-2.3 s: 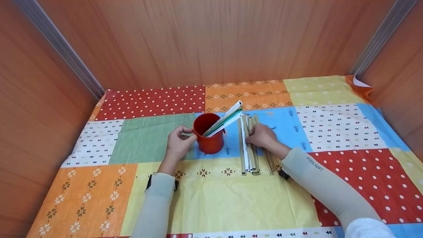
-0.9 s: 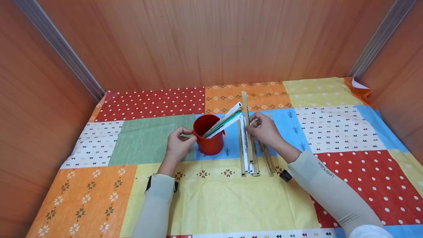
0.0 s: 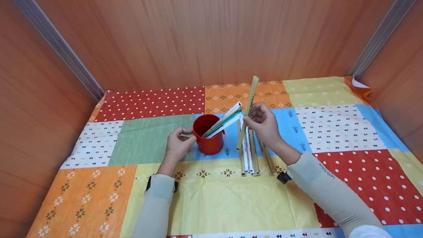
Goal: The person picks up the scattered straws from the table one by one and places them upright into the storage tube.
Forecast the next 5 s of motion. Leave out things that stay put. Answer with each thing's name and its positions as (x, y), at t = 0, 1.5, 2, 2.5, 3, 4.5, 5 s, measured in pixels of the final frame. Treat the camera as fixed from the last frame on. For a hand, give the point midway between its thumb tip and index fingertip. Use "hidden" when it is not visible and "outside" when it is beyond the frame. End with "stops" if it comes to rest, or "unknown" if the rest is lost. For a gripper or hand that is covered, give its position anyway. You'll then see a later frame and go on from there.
brown paper-wrapped straw: (247, 113) (229, 122) (224, 125) stops
right hand: (243, 114) (241, 116) (246, 115) (251, 126) (257, 136) (256, 139) (254, 133)

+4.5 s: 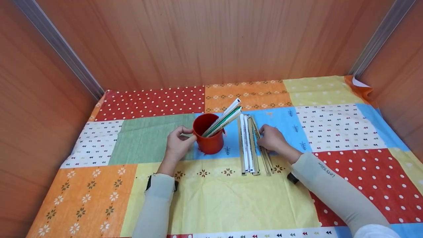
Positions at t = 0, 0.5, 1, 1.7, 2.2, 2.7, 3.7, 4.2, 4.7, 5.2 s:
brown paper-wrapped straw: (262, 143) (260, 138) (257, 134) (251, 125) (250, 118) (252, 111) (252, 112) (237, 120) (224, 128) (224, 128)
right hand: (256, 138) (254, 132) (250, 126) (247, 119) (247, 116) (248, 114) (245, 115) (238, 118) (241, 117) (245, 118)

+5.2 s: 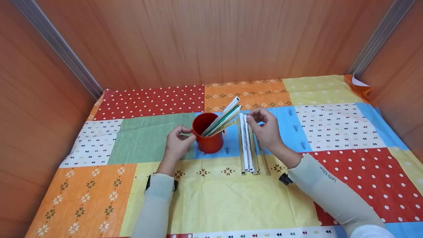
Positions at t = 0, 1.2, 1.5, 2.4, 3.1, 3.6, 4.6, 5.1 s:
brown paper-wrapped straw: (261, 146) (261, 146) (261, 146) (260, 146) (262, 143) (259, 138) (256, 120) (255, 113)
right hand: (245, 117) (249, 130) (250, 133) (254, 137) (254, 132) (251, 128) (253, 115) (254, 111)

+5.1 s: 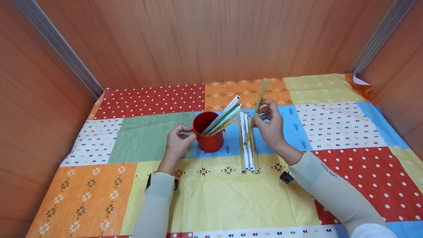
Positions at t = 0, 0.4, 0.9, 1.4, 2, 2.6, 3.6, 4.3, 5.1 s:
brown paper-wrapped straw: (256, 112) (256, 111) (256, 110) (254, 111) (233, 120) (224, 122) stops
right hand: (254, 110) (254, 109) (256, 107) (253, 106) (241, 114) (244, 117) (249, 135) (249, 139) (249, 140)

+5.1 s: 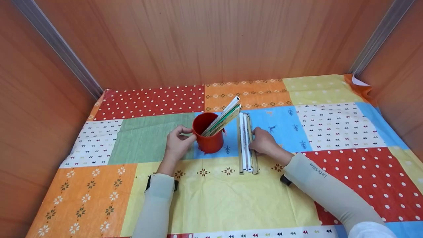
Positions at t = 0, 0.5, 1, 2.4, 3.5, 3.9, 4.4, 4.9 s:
brown paper-wrapped straw: (253, 144) (254, 144) (252, 143) (251, 134) (248, 124) (249, 119) (248, 114) (249, 108)
right hand: (248, 140) (249, 141) (249, 140) (246, 128) (245, 120) (246, 117) (244, 114) (243, 110)

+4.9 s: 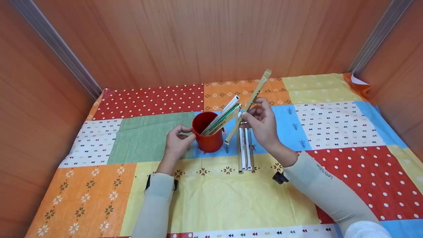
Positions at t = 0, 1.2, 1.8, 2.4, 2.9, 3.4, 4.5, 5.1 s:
brown paper-wrapped straw: (248, 107) (245, 111) (230, 124) (216, 132) stops
right hand: (243, 109) (237, 113) (233, 121) (240, 125) (245, 128) (243, 128) (245, 134) (247, 135)

